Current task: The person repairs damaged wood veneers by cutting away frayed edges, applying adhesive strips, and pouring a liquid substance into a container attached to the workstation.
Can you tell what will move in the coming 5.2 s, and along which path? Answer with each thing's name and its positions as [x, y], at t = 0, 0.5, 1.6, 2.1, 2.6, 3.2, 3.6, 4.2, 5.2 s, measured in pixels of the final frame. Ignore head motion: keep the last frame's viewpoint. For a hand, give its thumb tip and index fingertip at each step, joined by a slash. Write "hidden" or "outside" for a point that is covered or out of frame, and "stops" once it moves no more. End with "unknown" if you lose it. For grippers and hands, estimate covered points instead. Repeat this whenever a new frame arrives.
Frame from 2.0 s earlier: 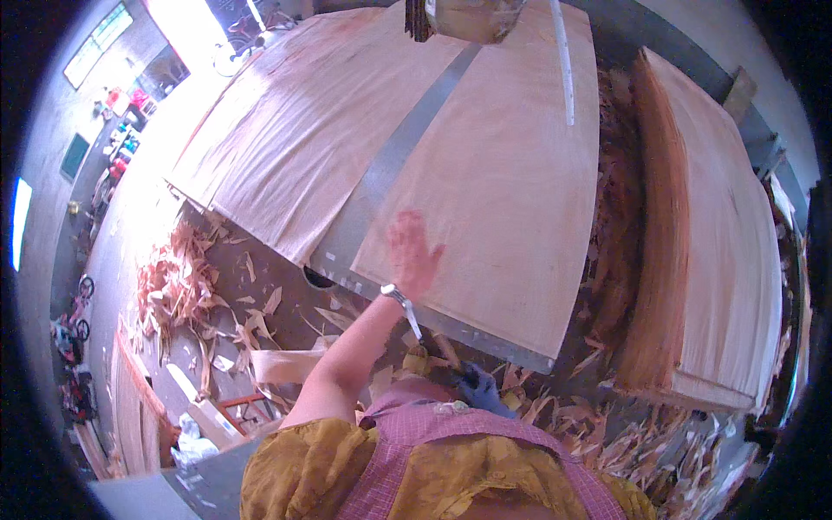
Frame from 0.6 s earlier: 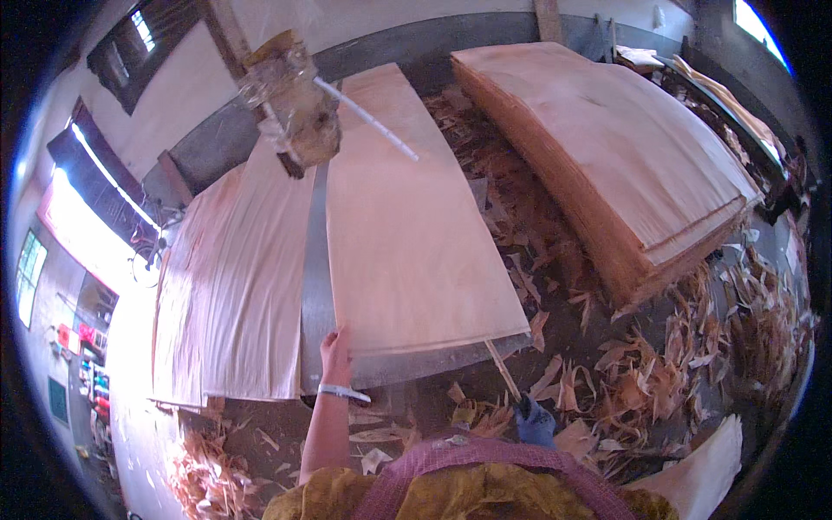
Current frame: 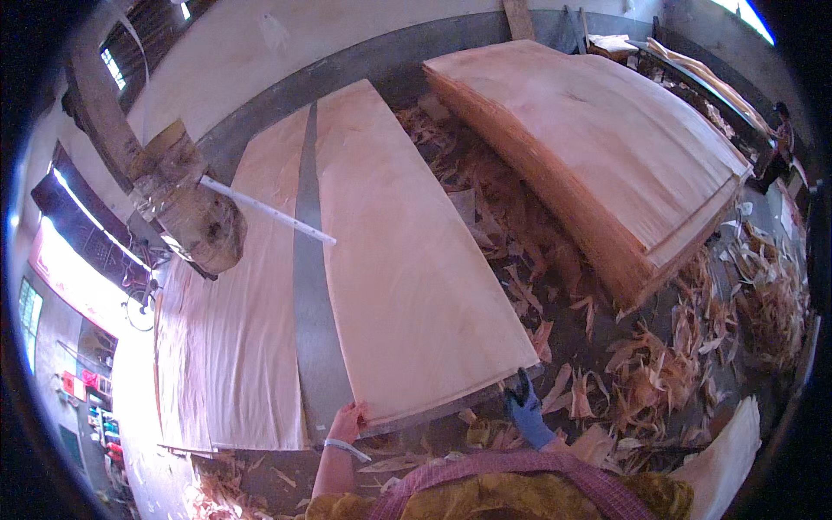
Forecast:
wide pinkish veneer sheet: [406, 260] [437, 238] [626, 136] [622, 127] [617, 140] [607, 140] [603, 140] [603, 162] [614, 189]
utility knife: hidden [556, 337] [729, 172] [719, 166] [718, 191] [709, 177] [710, 179] [707, 184] [711, 190]
left hand: [361, 405]/[364, 409] [417, 385]/[418, 389] [627, 244]/[633, 249] [636, 222]/[639, 223] [638, 254]/[635, 255] [635, 247]/[634, 247] [631, 246]/[626, 249] [638, 239]/[637, 242] [609, 283]/[609, 283]
right hand: [505, 393]/[520, 372] [548, 340]/[545, 344] [725, 170]/[722, 174] [715, 165]/[717, 170] [713, 188]/[712, 191] [707, 177]/[710, 182] [706, 177]/[709, 183] [707, 182]/[705, 184] [709, 190]/[707, 187]

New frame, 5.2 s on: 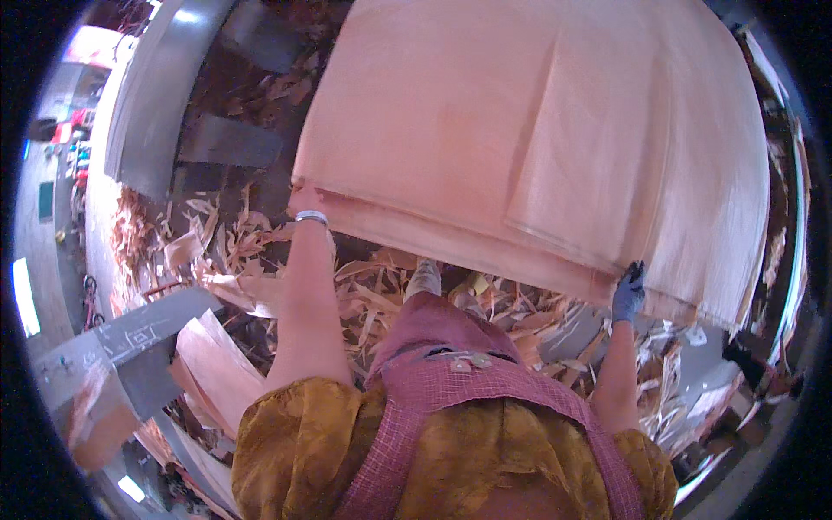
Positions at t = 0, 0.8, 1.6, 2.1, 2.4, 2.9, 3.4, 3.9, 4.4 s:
wide pinkish veneer sheet: [487, 91] [574, 70] [587, 62] [624, 75] [618, 77] [612, 75] [553, 32] stops
long thin bamboo stick: hidden hidden hidden hidden hidden [713, 168] [737, 138] [742, 141] [747, 130]
utility knife: [636, 273] [609, 315] [599, 287] [647, 293] [653, 307] [662, 352] [714, 278] [735, 237] [741, 205]
left hand: [307, 181]/[308, 182] [402, 203]/[389, 179] [473, 223]/[464, 180] [476, 222]/[482, 184] [468, 222]/[461, 177] [460, 209]/[452, 174] [585, 237]/[588, 210] [591, 249]/[588, 224] [584, 250]/[583, 225]
right hand: [630, 267]/[638, 261] [607, 307]/[617, 304] [597, 277]/[596, 281] [643, 284]/[633, 292] [652, 298]/[646, 302] [662, 343]/[660, 351] [713, 271]/[710, 277] [734, 230]/[728, 239] [740, 201]/[736, 207]

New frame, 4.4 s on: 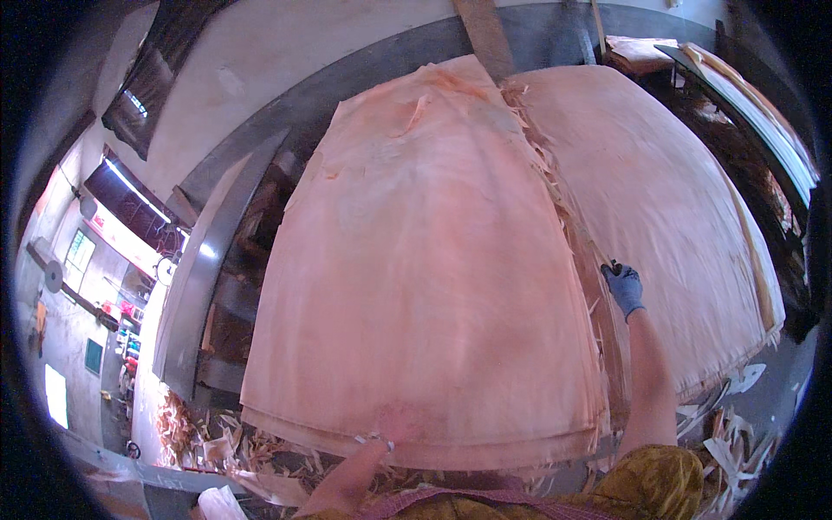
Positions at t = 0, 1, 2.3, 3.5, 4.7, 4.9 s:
long thin bamboo stick: [556, 188] [517, 235] [289, 304] [165, 327] [153, 324] [159, 317]
veneer sheet with dark streaks and torn edge: [189, 253] [189, 253] [189, 253] [189, 253] [150, 325] [154, 323]
utility knife: [615, 269] [602, 390] [322, 420] [182, 365] [154, 350] [153, 341]
left hand: [418, 427]/[417, 408] [429, 423]/[425, 403] [267, 488]/[268, 484] [181, 405]/[183, 403] [158, 366]/[161, 369] [162, 374]/[165, 368]
right hand: [605, 268]/[614, 276] [593, 386]/[600, 391] [315, 412]/[319, 423] [180, 363]/[184, 369] [153, 352]/[156, 347] [151, 344]/[154, 339]

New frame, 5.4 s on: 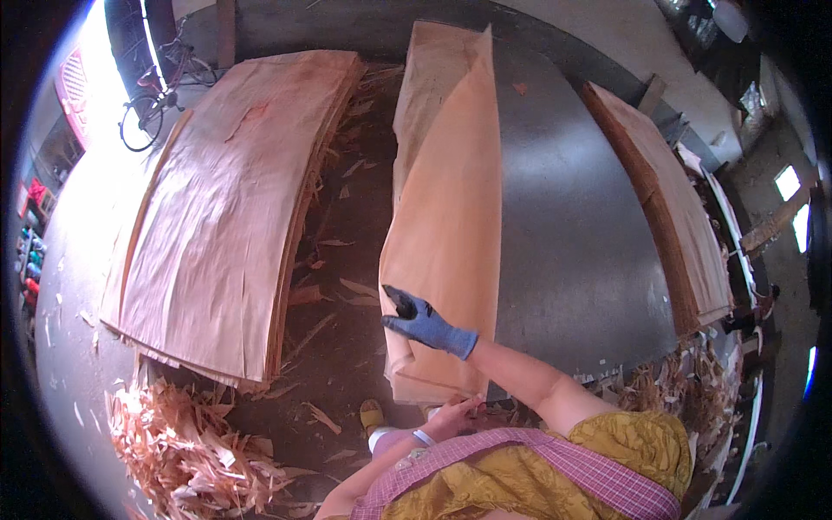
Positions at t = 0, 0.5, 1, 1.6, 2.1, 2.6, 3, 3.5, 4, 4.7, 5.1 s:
long thin bamboo stick: [511, 258] [535, 319] [559, 393] hidden hidden hidden hidden [653, 347] [658, 353] stops
veneer sheet with dark streaks and torn edge: [445, 214] [432, 214] [466, 234] [551, 272] [530, 208] [546, 224] [558, 224] [553, 215] stops
utility knife: [403, 307] [492, 359] [570, 347] [661, 379] [641, 312] [636, 344] [652, 335] [643, 366] [667, 364] [684, 352] [688, 290]
left hand: [480, 399]/[483, 400] [476, 394]/[485, 401] [483, 414]/[507, 417] [405, 461]/[416, 441] [439, 359]/[445, 350] [469, 367]/[473, 367] [496, 358]/[501, 361] [498, 354]/[503, 357] [631, 343]/[627, 332] [662, 311]/[658, 300] [661, 282]/[657, 280]
right hand: [385, 322]/[385, 289] [471, 365]/[496, 353] [547, 351]/[545, 347] [647, 387]/[647, 373] [633, 313]/[631, 309] [630, 344]/[633, 338] [650, 331]/[649, 336] [640, 366]/[644, 363] [666, 365]/[667, 358] [683, 353]/[682, 351] [688, 292]/[686, 289]

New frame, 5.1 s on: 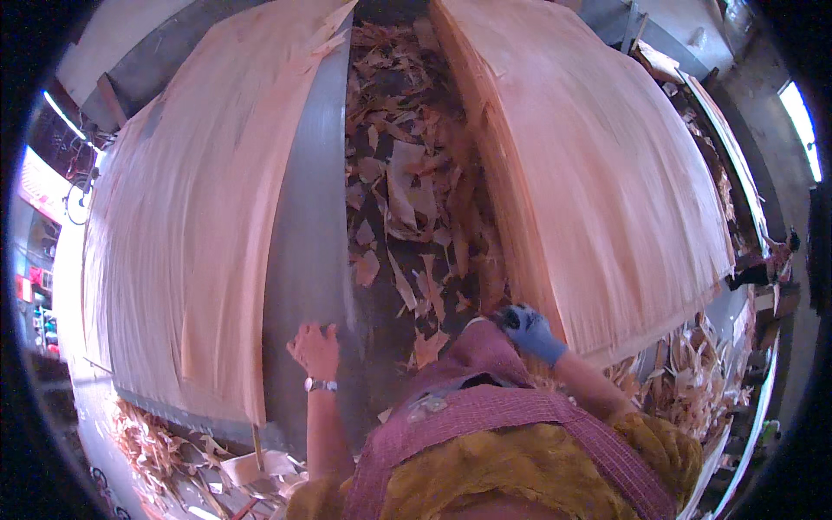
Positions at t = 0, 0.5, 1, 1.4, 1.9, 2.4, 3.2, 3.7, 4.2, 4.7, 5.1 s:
long thin bamboo stick: [257, 445] [257, 445] [257, 445] [257, 445] [257, 445] [257, 445] [257, 445] [257, 445] [257, 445] [257, 445] [304, 169]
veneer sheet with dark streaks and torn edge: [195, 234] [195, 234] [195, 234] [238, 130] [241, 121] [263, 137] [258, 151] [251, 167] [251, 172] [254, 165] [257, 158]
utility knife: [510, 318] [497, 115] [497, 116] [500, 102] [373, 52] [353, 58] [313, 65] [313, 75] [345, 116] [296, 81] [309, 114]
left hand: [329, 328]/[316, 323] [321, 196]/[308, 187] [324, 121]/[314, 119] [321, 64]/[313, 60] [316, 48]/[315, 49] [317, 97]/[292, 90] [268, 146]/[255, 140] [250, 172]/[247, 165] [237, 161]/[236, 163] [299, 158]/[297, 157] [342, 166]/[339, 165]
right hand: [503, 325]/[506, 314] [486, 118]/[486, 113] [495, 116]/[497, 117] [492, 107]/[495, 104] [370, 56]/[368, 56] [341, 57]/[342, 58] [311, 67]/[302, 67] [308, 82]/[302, 82] [347, 119]/[331, 126] [296, 86]/[284, 87] [309, 117]/[302, 122]

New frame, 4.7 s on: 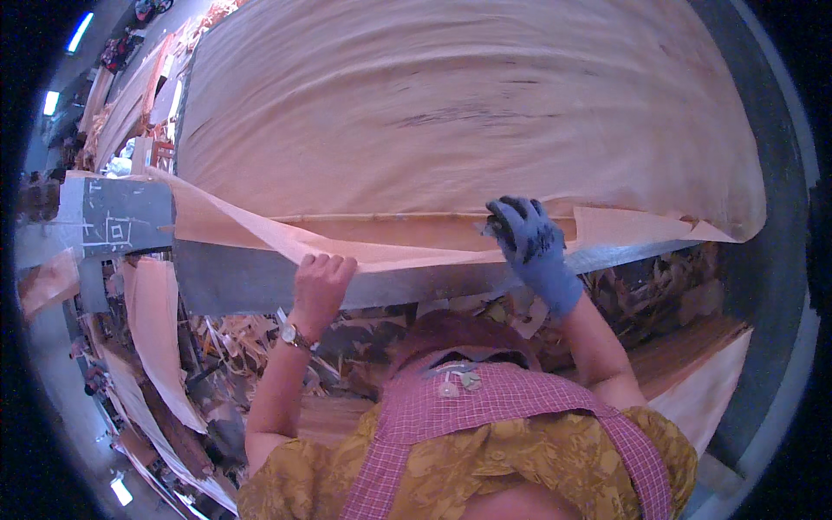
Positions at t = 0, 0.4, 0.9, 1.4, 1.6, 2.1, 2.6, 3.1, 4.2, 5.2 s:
long thin bamboo stick: [403, 216] [434, 215] [451, 137] [559, 58] stops
veneer sheet with dark streaks and torn edge: [449, 130] [460, 132] [461, 141] [450, 141] [541, 104] stops
utility knife: [507, 227] [497, 224] [506, 141] [595, 161] [623, 314] [505, 356] [485, 286] [512, 329] [649, 415] [732, 127]
torn veneer scrap strip: [507, 299] [507, 299] [507, 299] [507, 299] [507, 299] [507, 299] [518, 296] [535, 312] [730, 366] [554, 83]
left hand: [347, 271]/[347, 269] [361, 315]/[360, 313] [372, 332]/[372, 329] [382, 344]/[381, 333] [446, 290]/[455, 278] [620, 232]/[641, 218] [648, 226]/[652, 196] [637, 238]/[650, 213] [770, 337]/[765, 331] [301, 77]/[311, 70]
right hand: [496, 231]/[496, 205] [491, 227]/[483, 216] [496, 140]/[492, 133] [589, 166]/[592, 143] [621, 315]/[633, 302] [503, 349]/[504, 350] [481, 284]/[480, 284] [512, 324]/[510, 318] [649, 409]/[661, 405] [728, 121]/[732, 117]

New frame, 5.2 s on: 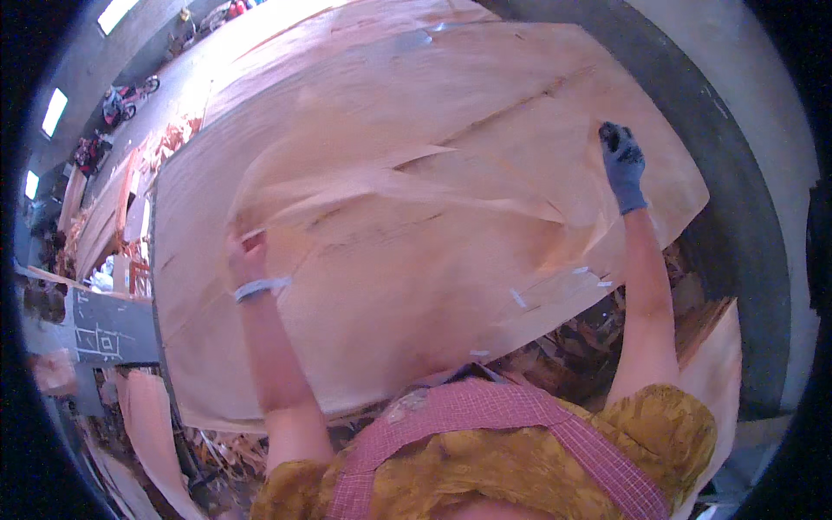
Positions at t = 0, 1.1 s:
utility knife: [610, 138] [552, 210]
torn veneer scrap strip: [403, 188] [384, 252]
left hand: [232, 221]/[238, 214] [287, 307]/[241, 299]
right hand: [604, 134]/[608, 127] [540, 184]/[546, 192]

